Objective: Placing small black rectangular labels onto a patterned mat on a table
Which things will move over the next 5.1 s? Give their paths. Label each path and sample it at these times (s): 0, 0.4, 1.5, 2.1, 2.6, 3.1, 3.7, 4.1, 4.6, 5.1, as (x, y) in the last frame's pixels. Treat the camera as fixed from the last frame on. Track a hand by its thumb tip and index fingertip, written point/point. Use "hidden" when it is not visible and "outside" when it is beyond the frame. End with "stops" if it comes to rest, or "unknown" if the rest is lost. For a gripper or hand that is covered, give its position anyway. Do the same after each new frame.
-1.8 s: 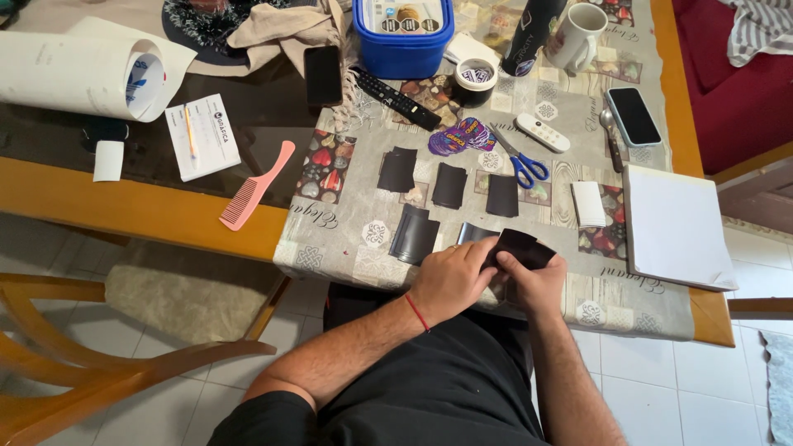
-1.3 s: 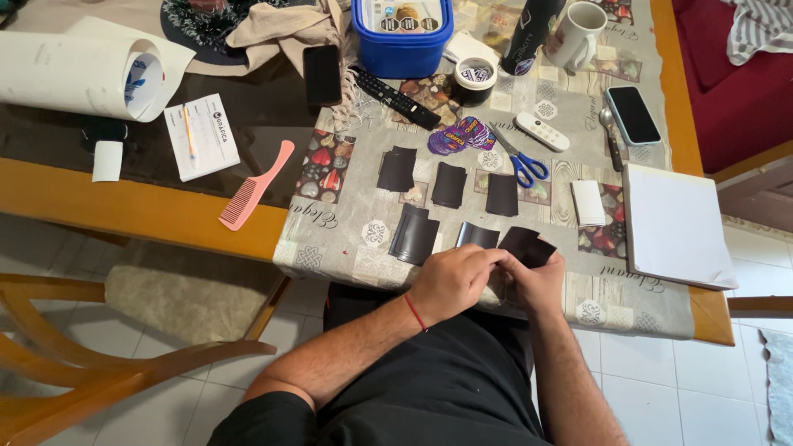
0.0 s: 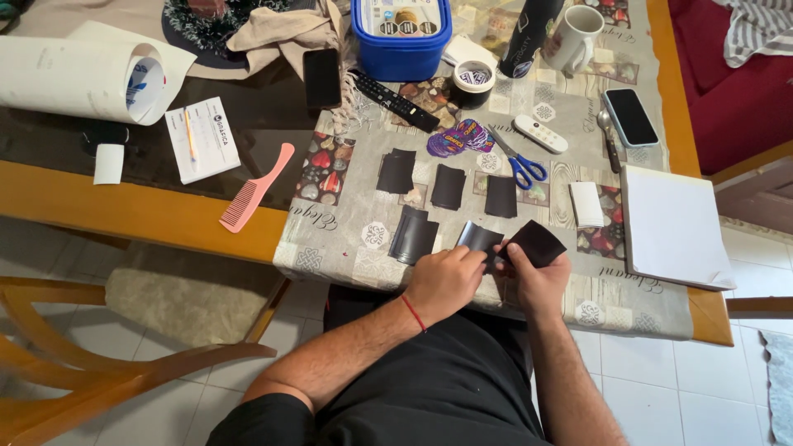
stack of black labels: (535, 244) (532, 243) (557, 252) (546, 246) (534, 259) (533, 255) (530, 250) (527, 252) (523, 255) (531, 257)
black rectangular label: hidden hidden hidden hidden (502, 247) (457, 204) (398, 171) (399, 173) stops
left hand: (479, 267)/(479, 263) (489, 260)/(493, 257) (488, 265)/(486, 266) (479, 257)/(475, 264) (495, 260)/(488, 242) (450, 206)/(445, 200) (390, 176)/(387, 163) (400, 176)/(395, 167) (476, 238)/(474, 229) (491, 278)/(489, 261)
right hand: (505, 247)/(514, 237) (498, 250)/(512, 252) (555, 241)/(548, 231) (523, 246)/(532, 229) (495, 260)/(515, 255) (507, 255)/(510, 244) (506, 252)/(512, 236) (497, 253)/(507, 246) (497, 255)/(516, 258) (496, 258)/(513, 255)

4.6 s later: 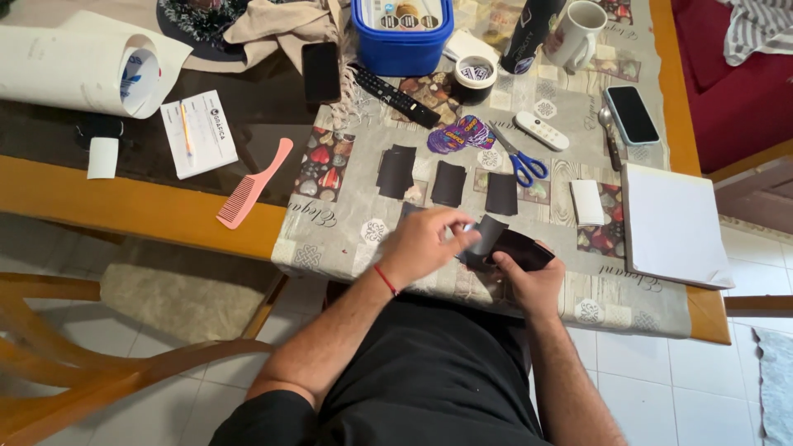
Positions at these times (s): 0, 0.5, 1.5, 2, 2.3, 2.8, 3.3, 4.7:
black rectangular label: hidden (508, 244) (485, 197) (449, 177) stops
black rectangular label: hidden hidden hidden hidden hidden hidden (519, 239) (506, 189)
left hand: (477, 233)/(474, 224) (491, 273)/(489, 256) (466, 217)/(466, 213) (435, 189)/(435, 176) (451, 205)/(452, 194) (495, 256)/(498, 244) (488, 254)/(492, 245) (495, 196)/(502, 184)
right hand: (497, 250)/(515, 254) (496, 253)/(513, 250) (499, 246)/(503, 243) (503, 249)/(504, 236) (499, 248)/(502, 242) (501, 247)/(515, 250) (503, 245)/(513, 253) (513, 247)/(517, 231)

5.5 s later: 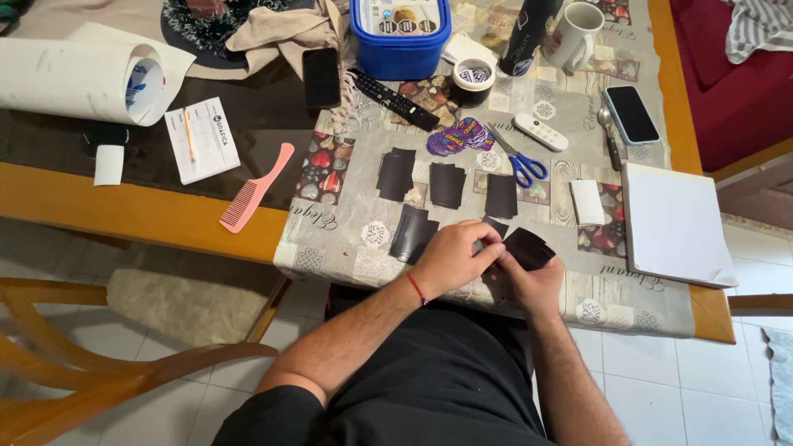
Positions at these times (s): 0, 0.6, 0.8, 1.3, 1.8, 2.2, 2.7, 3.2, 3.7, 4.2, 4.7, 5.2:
black rectangular label: hidden (440, 223) (420, 227) stops
black rectangular label: hidden hidden hidden hidden hidden hidden (498, 246) (486, 238) (487, 241) (483, 251) stops
left hand: (501, 247)/(501, 243) (427, 224)/(428, 214) (410, 229)/(411, 215) (410, 231)/(409, 222) (459, 255)/(456, 252) (476, 270)/(476, 264) (487, 259)/(478, 262) (465, 254)/(462, 249) (486, 282)/(470, 241) (480, 299)/(471, 257) (488, 291)/(470, 254) (509, 269)/(498, 243)
right hand: (497, 252)/(509, 250) (510, 252)/(502, 248) (508, 252)/(501, 247) (497, 253)/(497, 240) (488, 257)/(500, 251) (486, 261)/(502, 256) (502, 250)/(511, 247) (516, 234)/(511, 237) (501, 235)/(506, 228) (497, 236)/(500, 239) (524, 244)/(518, 233) (497, 250)/(507, 246)

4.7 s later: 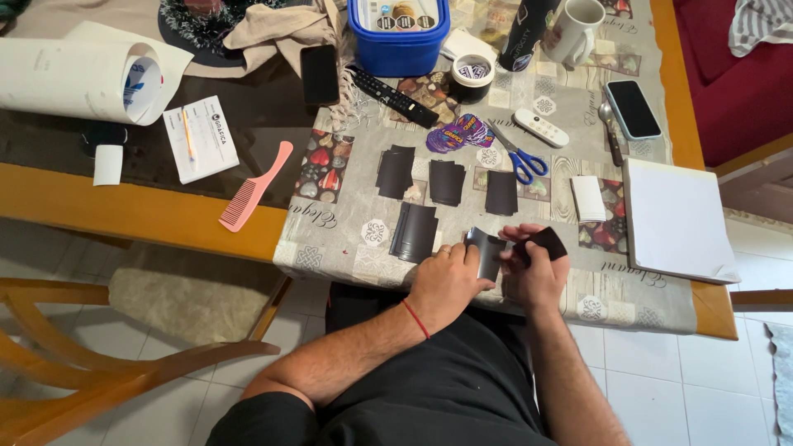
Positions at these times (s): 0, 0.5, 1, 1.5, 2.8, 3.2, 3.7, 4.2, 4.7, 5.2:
stack of black labels: (544, 245) (531, 256) (518, 263) (528, 254) (521, 253) (530, 255) (528, 253) (530, 252) (534, 251) (545, 255)
left hand: (489, 290)/(472, 252) (510, 268)/(499, 242) (501, 259)/(499, 251) (398, 167)/(392, 160) (496, 242)/(495, 239) (436, 171)/(434, 157) (438, 179)/(437, 159) (492, 233)/(490, 230) (497, 255)/(490, 257) (500, 206)/(496, 214)
right hand: (525, 243)/(520, 232) (498, 248)/(508, 244) (494, 259)/(501, 256) (509, 250)/(504, 238) (496, 254)/(507, 259) (510, 254)/(507, 237) (503, 250)/(505, 239) (504, 251)/(511, 252) (507, 249)/(516, 257) (531, 245)/(522, 245)

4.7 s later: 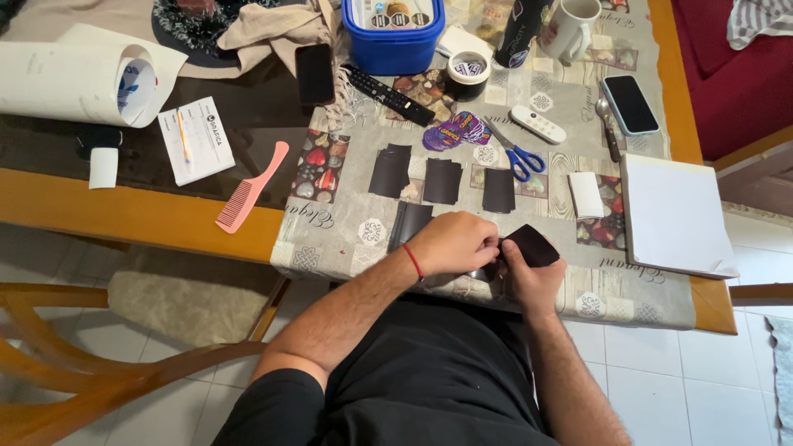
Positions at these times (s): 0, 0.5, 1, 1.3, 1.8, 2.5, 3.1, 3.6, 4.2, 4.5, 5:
stack of black labels: (530, 247) (541, 251) (538, 248) (534, 246) (531, 251) (522, 247) (518, 251) (554, 249) (545, 248) (529, 244) (517, 246)
black rectangular label: hidden hidden hidden hidden (494, 237) (418, 225) (411, 229) stops
left hand: (493, 252)/(486, 254) (496, 202)/(492, 210) (485, 195)/(477, 197) (509, 211)/(500, 215) (487, 230)/(484, 223) (413, 219)/(406, 201) (499, 247)/(496, 239) (489, 235)/(487, 221) (493, 248)/(491, 233) (498, 251)/(497, 235) (499, 252)/(498, 247)
right hand: (504, 246)/(513, 253) (528, 241)/(518, 241) (521, 243)/(515, 232) (509, 245)/(511, 237) (504, 243)/(504, 245) (500, 243)/(500, 236) (487, 243)/(504, 258) (547, 236)/(546, 225) (527, 238)/(531, 235) (530, 241)/(520, 236) (521, 248)/(507, 237)

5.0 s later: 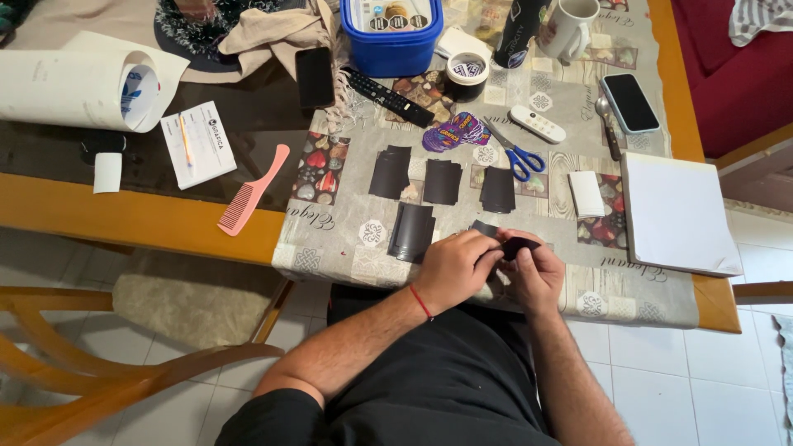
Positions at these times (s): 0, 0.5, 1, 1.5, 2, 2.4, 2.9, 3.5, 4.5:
stack of black labels: (518, 247) (507, 250) (491, 250) (482, 248) stops
stack of white-backed labels: (586, 193) (586, 193) (586, 193) (586, 193) (586, 193) (586, 193) (579, 188) (591, 179) (475, 298)
black rectangular label: hidden (499, 252) (418, 224) (418, 229) stops
left hand: (500, 253)/(498, 247) (486, 258)/(482, 252) (417, 242)/(409, 222) (432, 250)/(399, 216) (434, 253)/(406, 214) (432, 254)/(406, 215) (448, 254)/(405, 214) (456, 259)/(425, 219) (480, 323)/(466, 270)
right hand: (522, 249)/(508, 237) (539, 243)/(526, 242) (508, 241)/(510, 234) (475, 260)/(502, 224) (472, 261)/(496, 220) (550, 207)/(588, 195) (577, 210)/(596, 211) (592, 186)/(602, 188) (453, 310)/(457, 305)

